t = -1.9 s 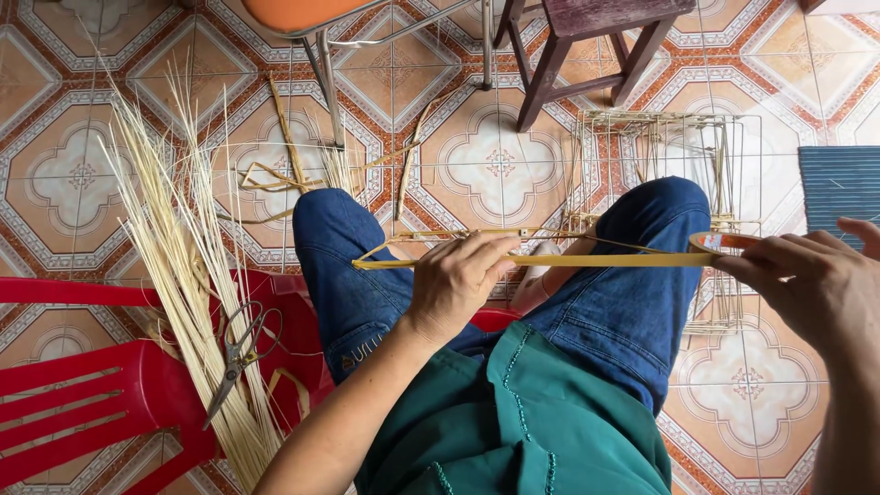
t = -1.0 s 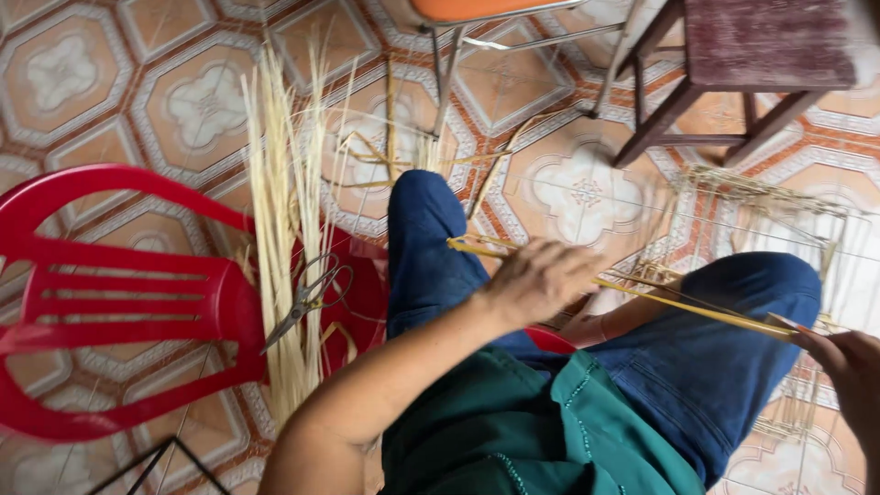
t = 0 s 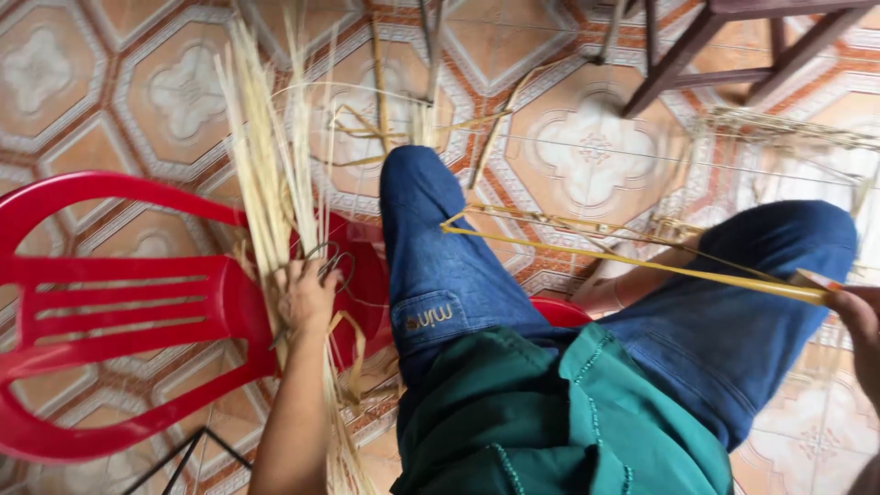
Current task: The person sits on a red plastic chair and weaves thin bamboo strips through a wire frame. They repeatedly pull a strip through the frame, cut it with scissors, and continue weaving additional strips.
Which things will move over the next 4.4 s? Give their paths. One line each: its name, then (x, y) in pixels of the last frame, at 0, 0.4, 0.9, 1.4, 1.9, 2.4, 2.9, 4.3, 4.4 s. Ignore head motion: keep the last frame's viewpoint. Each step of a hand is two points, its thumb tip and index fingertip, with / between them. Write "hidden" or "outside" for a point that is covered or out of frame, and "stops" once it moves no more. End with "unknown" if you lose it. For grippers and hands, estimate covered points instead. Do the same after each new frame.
roll of yellow tape: (833, 289) (847, 288) outside outside (873, 312) outside outside (430, 188) (402, 208)
large scissors with grey and brass handles: (311, 282) (301, 281) (609, 345) (819, 376) (750, 440) (817, 405) (822, 370) (803, 141) (801, 83)
wire frame wrapped in yellow tape: (619, 247) (618, 242) (653, 241) (653, 241) (601, 246) (610, 243) (604, 244) (603, 195) (582, 165)
left hand: (338, 272)/(324, 261) (296, 259)/(287, 256) (608, 398)/(654, 386) (819, 460)/(864, 463) (836, 329)/(849, 315) (861, 310)/outside (873, 319)/outside (451, 238)/(436, 220) (428, 251)/(415, 238)
right hand: (842, 303)/(834, 305) (843, 305)/(860, 293) (718, 397)/(669, 367) (787, 442)/(769, 390) (728, 474)/(751, 424) (762, 434)/(826, 394) (773, 392)/(840, 357) (768, 185)/(818, 162) (761, 136)/(812, 110)

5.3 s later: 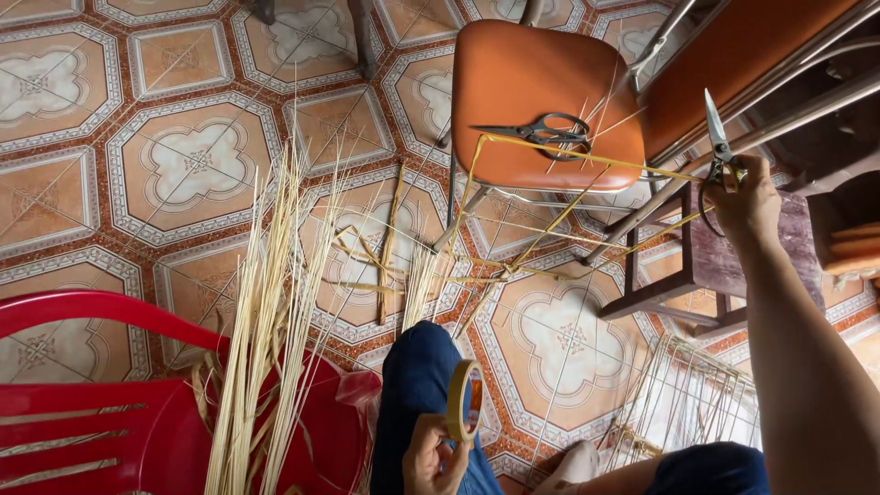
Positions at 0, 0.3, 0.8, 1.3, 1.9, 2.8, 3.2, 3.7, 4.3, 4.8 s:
roll of yellow tape: (465, 400) (469, 398) (474, 400) (492, 400) (557, 401) (668, 473) (621, 456) (613, 461) outside (385, 494)
large scissors with grey and brass handles: (720, 154) (713, 144) (719, 130) (684, 142) (752, 166) (677, 451) (761, 488) outside outside outside
bare rectangular wire frame with tabs: (687, 419) (687, 419) (687, 419) (687, 419) (687, 419) (687, 419) outside outside (664, 480) (612, 419)
left hand: (464, 437)/(464, 427) (465, 436)/(466, 428) (473, 441)/(475, 431) (482, 443)/(485, 435) (536, 441)/(536, 433) outside/(624, 494) (572, 492)/(577, 477) outside/(571, 486) outside outside
right hand: (705, 186)/(737, 165) (691, 173)/(734, 154) (695, 160)/(734, 145) (692, 159)/(717, 146) (730, 180)/(770, 154) (668, 461)/(685, 460) (741, 492)/outside outside outside outside

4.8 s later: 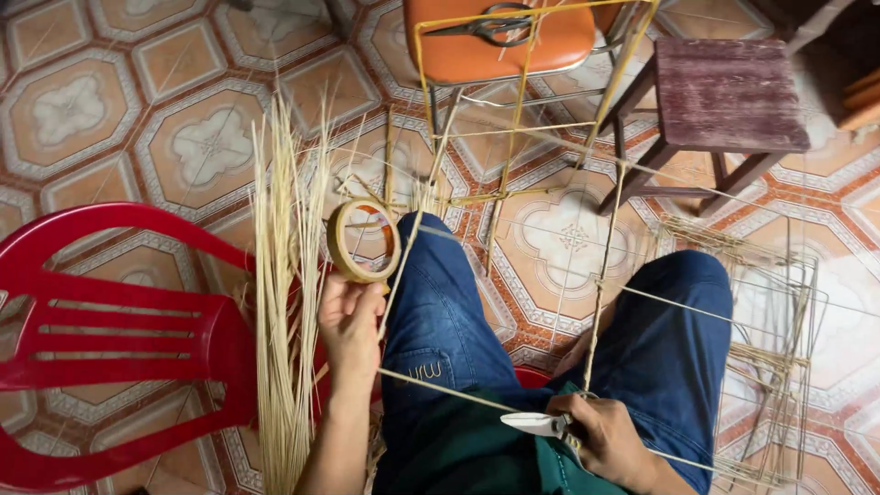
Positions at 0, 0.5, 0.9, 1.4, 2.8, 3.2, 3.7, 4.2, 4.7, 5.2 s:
roll of yellow tape: (364, 241) (415, 245) (504, 309) (433, 284) (851, 347) (805, 327) (791, 330) (778, 332) (752, 330) (777, 330)
large scissors with grey and brass handles: (561, 426) (551, 418) (628, 330) (476, 266) outside (850, 298) (824, 303) (816, 315) (798, 319) (852, 325)
bare rectangular wire frame with tabs: (601, 282) (577, 278) (569, 281) (553, 286) (568, 283) (573, 281) (586, 280) (589, 273) (585, 267) (598, 260)
left hand: (379, 287)/(365, 267) (427, 288)/(417, 272) (477, 348)/(482, 327) (370, 263)/(366, 248) (361, 260)/(352, 253) (364, 258)/(356, 251) (540, 283)/(557, 271) (639, 276)/(650, 265) (737, 301)/(737, 292) (776, 283)/(768, 278)
right hand: (553, 431)/(553, 410) (550, 424)/(543, 397) (588, 331)/(601, 288) (451, 290)/(447, 271) (871, 331)/(875, 311) (814, 316)/(826, 298) (783, 309)/(797, 298) (778, 317)/(790, 309) (765, 317)/(769, 316) (801, 317)/(803, 313)

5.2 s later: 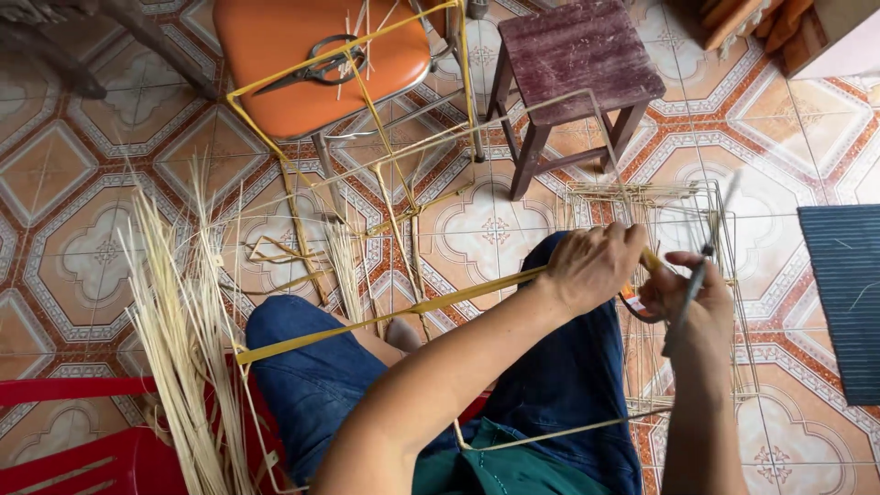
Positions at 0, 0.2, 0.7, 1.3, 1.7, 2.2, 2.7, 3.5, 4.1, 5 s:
roll of yellow tape: (646, 286) (669, 288) (730, 353) (484, 392) (498, 420) (704, 385) (673, 369) (644, 392) outside (308, 290)
large scissors with grey and brass handles: (703, 261) (767, 265) (756, 262) (534, 386) (573, 430) (794, 402) (740, 362) (730, 358) (170, 469) (338, 196)
bare rectangular wire frame with tabs: (419, 308) (392, 304) (379, 313) (432, 372) (424, 384) (427, 378) (438, 375) (412, 394) (402, 439) (426, 339)
left hand: (629, 242)/(622, 238) (666, 237)/(673, 219) (612, 439)/(609, 433) (425, 389)/(433, 379) (433, 403)/(437, 388) (436, 396)/(433, 388) (439, 393)/(433, 382) (568, 401)/(552, 390) outside (228, 324)/(238, 317)
right hand: (659, 268)/(663, 261) (716, 283)/(717, 260) (670, 366)/(678, 318) (509, 433)/(515, 365) (532, 463)/(535, 409) (741, 420)/(749, 378) (699, 385)/(709, 350) (723, 421)/(672, 350) outside/(181, 484) (351, 243)/(335, 269)

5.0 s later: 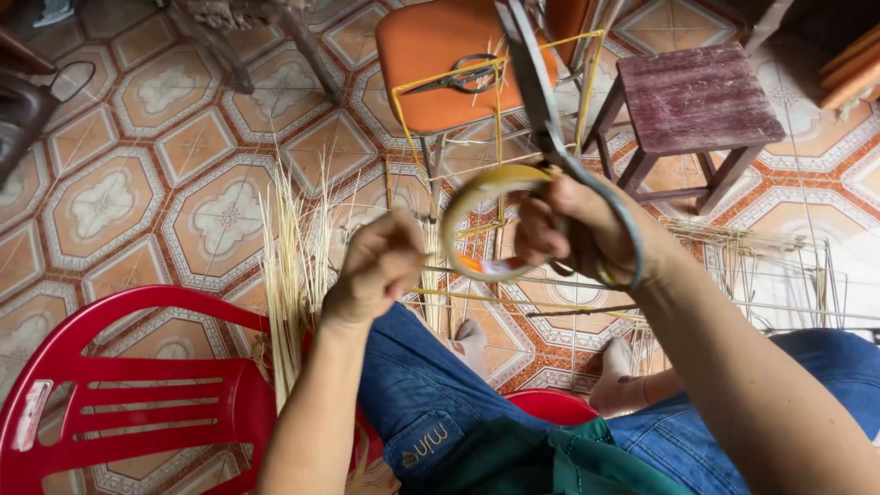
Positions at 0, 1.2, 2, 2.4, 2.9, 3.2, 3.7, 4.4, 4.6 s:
roll of yellow tape: (500, 223) (410, 248) outside outside outside outside outside (864, 355) outside
large scissors with grey and brass handles: (553, 144) (464, 204) outside outside outside outside outside outside outside
bare rectangular wire frame with tabs: (577, 296) (550, 311) (548, 310) (551, 308) (566, 314) (558, 312) (567, 306) (545, 286) (538, 289)
left hand: (408, 247)/(411, 245) (340, 260)/(341, 272) (324, 253)/(326, 272) (321, 250)/(326, 269) (366, 263)/(377, 260) (445, 287)/(450, 270) (584, 299)/(603, 288) (824, 327)/(814, 318) (836, 347)/(821, 339)
right hand: (564, 182)/(518, 213) (451, 230)/(437, 219) outside outside outside outside outside outside (870, 367)/(862, 361)

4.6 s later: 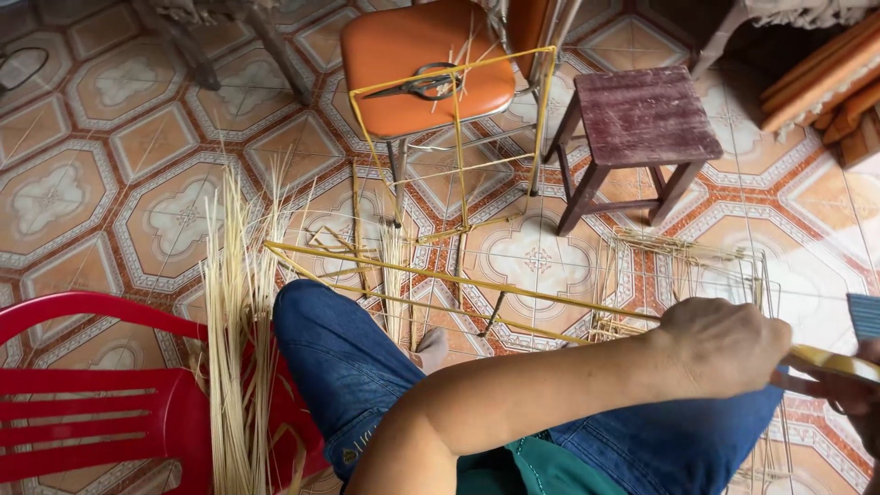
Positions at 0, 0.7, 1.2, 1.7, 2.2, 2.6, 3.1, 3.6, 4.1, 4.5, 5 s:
roll of yellow tape: (829, 374) (612, 300) (488, 330) (655, 368) (791, 398) (793, 393) (770, 387) (762, 386) (763, 391) (673, 337) (477, 253)
large scissors with grey and brass handles: (854, 331) (707, 273) (559, 311) (727, 349) (865, 379) (878, 379) (832, 368) (820, 365) (817, 364) (772, 293) (532, 193)
bare rectangular wire frame with tabs: (498, 297) (513, 344) (583, 370) (569, 352) (571, 357) (578, 356) (569, 352) (560, 353) (558, 352) (462, 340) (563, 316)
left hand: (771, 357)/(758, 348) (500, 301)/(498, 310) (426, 332)/(431, 342) (409, 327)/(411, 329) (411, 326)/(413, 323) (441, 340)/(451, 328) (509, 346)/(525, 324) (625, 382)/(664, 360) (720, 394)/(714, 383) (600, 344)/(595, 362) (402, 227)/(401, 265)
right hand: (818, 378)/(811, 372) (641, 305)/(617, 308) (541, 347)/(527, 317) unknown

